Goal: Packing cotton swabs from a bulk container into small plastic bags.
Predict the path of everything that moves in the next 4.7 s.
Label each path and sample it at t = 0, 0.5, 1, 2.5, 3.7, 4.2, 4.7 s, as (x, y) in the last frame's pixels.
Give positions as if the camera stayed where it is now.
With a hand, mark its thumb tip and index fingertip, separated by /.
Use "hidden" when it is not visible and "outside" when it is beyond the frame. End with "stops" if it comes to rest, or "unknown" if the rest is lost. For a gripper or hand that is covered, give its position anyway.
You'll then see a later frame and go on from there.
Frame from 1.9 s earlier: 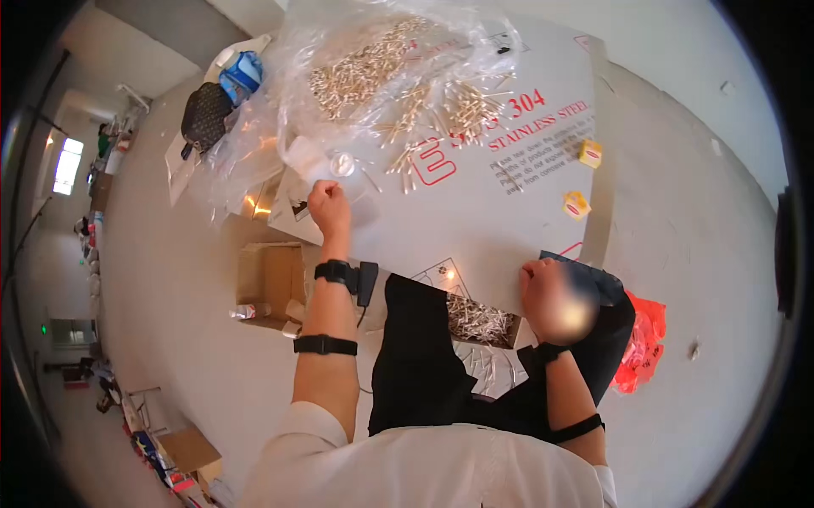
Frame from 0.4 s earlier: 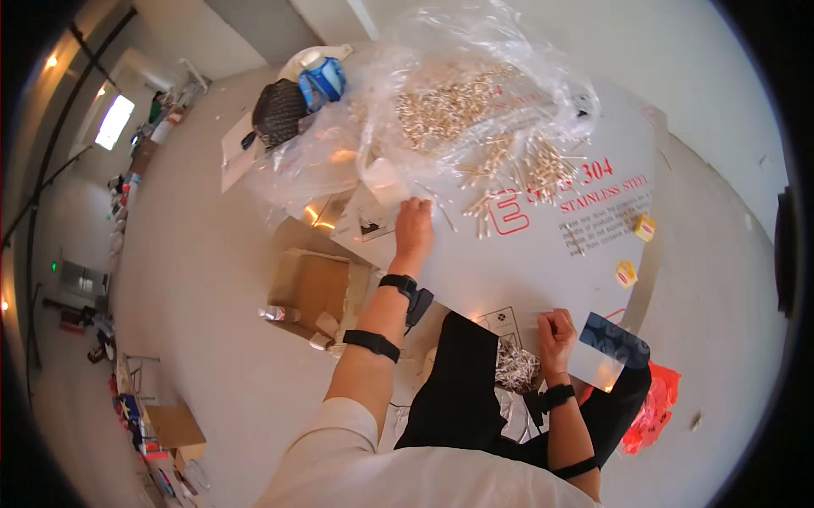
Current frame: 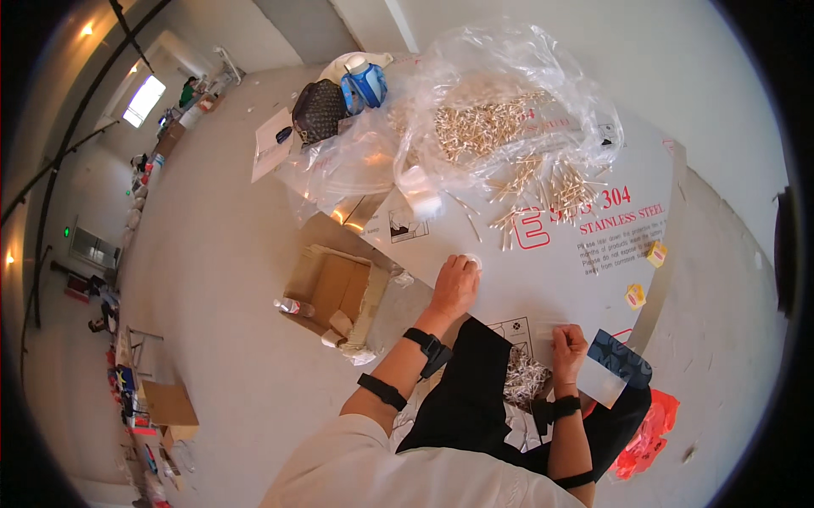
small clear plastic bag: (551, 333) (559, 340) (562, 355) (572, 399) (659, 386) (651, 380) (649, 377)
left hand: (472, 275)/(474, 269) (471, 260)/(472, 258) (533, 301)/(529, 293) (591, 376)/(581, 380) (651, 365)/(655, 365) (641, 357)/(646, 358) (640, 351)/(641, 350)
right hand: (556, 330)/(556, 338) (568, 334)/(564, 345) (561, 351)/(562, 358) (586, 380)/(581, 389) (638, 379)/(631, 382) (630, 374)/(628, 379) (624, 368)/(622, 372)

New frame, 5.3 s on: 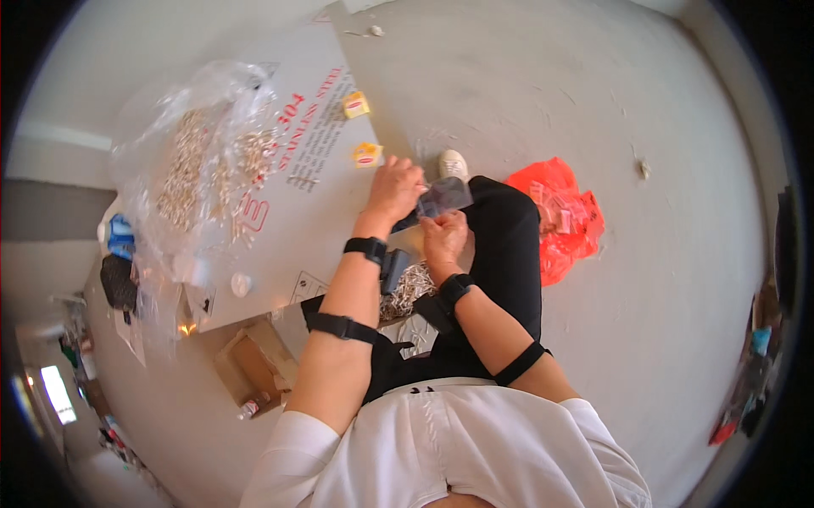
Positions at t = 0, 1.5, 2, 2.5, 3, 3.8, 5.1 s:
bunch of wooden cotton swabs: hidden (254, 218) (328, 214) (327, 222) (321, 202) (338, 209) (342, 208)
left hand: (422, 191)/(415, 186) (263, 220)/(248, 222) (326, 218)/(318, 216) (278, 171)/(267, 156) (311, 200)/(304, 195) (335, 226)/(328, 201) (355, 211)/(325, 185)
right hand: (418, 219)/(431, 227) (368, 228)/(365, 197) (361, 232)/(356, 197) (358, 239)/(353, 204) (353, 236)/(351, 203) (355, 239)/(352, 191) (353, 199)/(357, 191)

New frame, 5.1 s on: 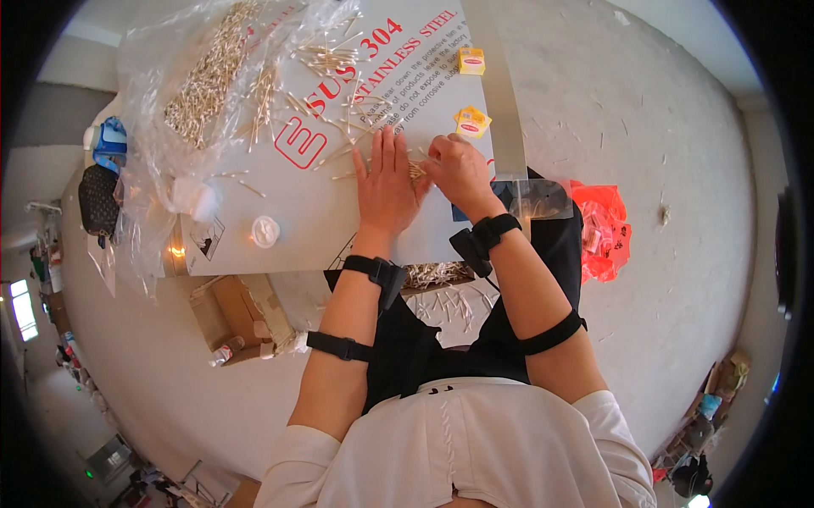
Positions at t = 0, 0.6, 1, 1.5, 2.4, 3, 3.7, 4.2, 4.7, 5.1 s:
bunch of wooden cotton swabs: (415, 168) (419, 175) (419, 175) (422, 184) (419, 166) (428, 174) (404, 178) (431, 175) (430, 162) (422, 177)
left hand: (426, 174)/(399, 134) (425, 194)/(410, 159) (434, 192)/(405, 150) (447, 206)/(417, 160) (445, 182)/(417, 135) (454, 197)/(429, 152) (346, 195)/(344, 189) (419, 158)/(416, 154) (444, 183)/(417, 136) (411, 183)/(380, 152)
right hand: (430, 161)/(435, 153) (414, 138)/(407, 136) (422, 161)/(418, 157) (443, 145)/(434, 127) (463, 150)/(461, 147) (463, 179)/(460, 163) (417, 197)/(422, 154) (451, 177)/(458, 141) (467, 163)/(463, 145) (467, 169)/(466, 146)

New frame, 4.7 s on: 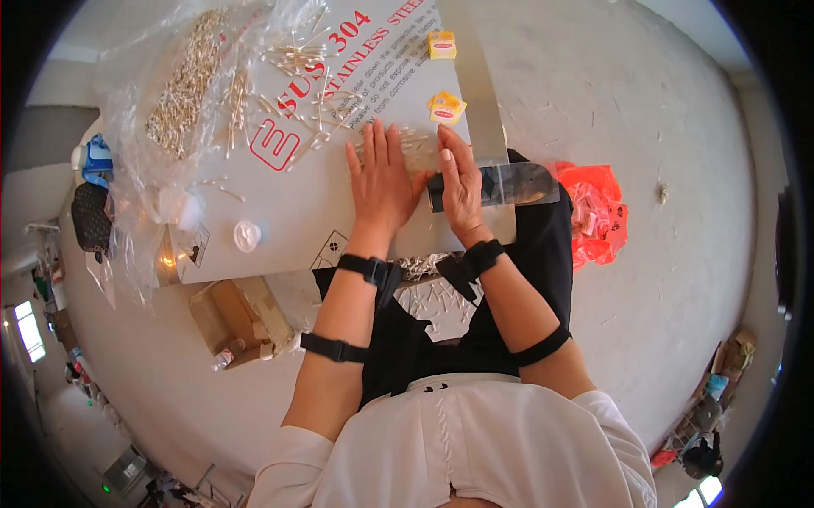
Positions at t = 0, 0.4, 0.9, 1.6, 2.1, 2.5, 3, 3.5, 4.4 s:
bunch of wooden cotton swabs: (406, 152) (397, 169) (391, 167) (389, 169) (388, 166) (386, 163) (397, 164) (396, 167) (408, 177)
left hand: (423, 173)/(391, 128) (386, 176)/(353, 146) (367, 173)/(350, 148) (372, 212)/(376, 200) (372, 210)/(369, 203) (376, 202)/(371, 195) (397, 195)/(392, 179) (433, 226)/(400, 184) (438, 204)/(403, 159)
right hand: (443, 151)/(439, 133) (443, 158)/(442, 134) (407, 170)/(416, 144) (419, 208)/(422, 204) (407, 194)/(414, 190) (408, 217)/(412, 214) (424, 196)/(429, 175) (447, 150)/(450, 149) (442, 152)/(435, 132)

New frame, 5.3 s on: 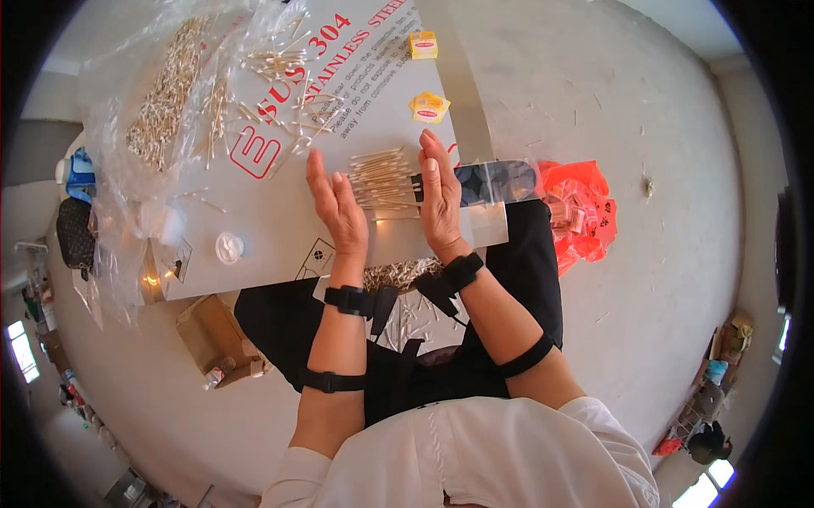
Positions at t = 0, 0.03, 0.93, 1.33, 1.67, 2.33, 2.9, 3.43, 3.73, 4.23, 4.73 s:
bunch of wooden cotton swabs: (382, 179) (383, 179) (383, 176) (386, 178) (389, 177) (388, 161) (388, 176) (386, 171) (390, 162) (391, 158) (389, 155)
left hand: (349, 175)/(323, 150) (341, 173)/(320, 149) (391, 228)/(390, 212) (360, 164)/(337, 139) (345, 155)/(333, 131) (425, 193)/(390, 142) (399, 153)/(375, 112) (427, 202)/(394, 152) (429, 191)/(388, 145) (421, 181)/(385, 138) (416, 185)/(382, 141)
right hand: (434, 157)/(425, 135) (429, 157)/(422, 135) (440, 152)/(424, 133) (419, 158)/(416, 133) (423, 139)/(417, 118) (459, 152)/(436, 138) (453, 158)/(437, 143) (454, 157)/(435, 143) (444, 155)/(430, 146) (426, 150)/(421, 136) (442, 147)/(430, 129)

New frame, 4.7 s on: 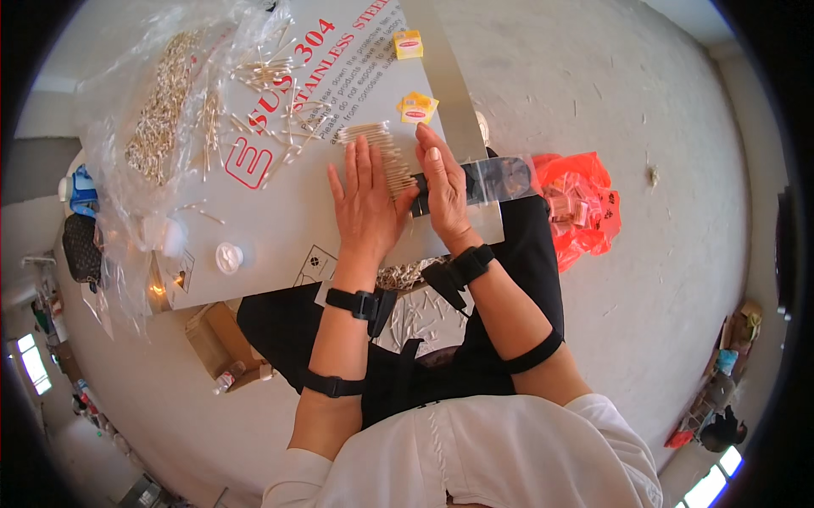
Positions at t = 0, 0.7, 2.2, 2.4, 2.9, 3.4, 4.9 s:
left hand: (409, 187)/(372, 145) (340, 176)/(328, 148) (380, 164)/(381, 156) (397, 177)/(383, 145) (371, 170)/(339, 138) (335, 157)/(335, 131) (415, 223)/(380, 175)
right hand: (432, 149)/(420, 130) (422, 151)/(412, 129) (418, 165)/(410, 151) (421, 164)/(417, 152) (428, 149)/(420, 127) (416, 142)/(409, 122) (425, 198)/(421, 190)

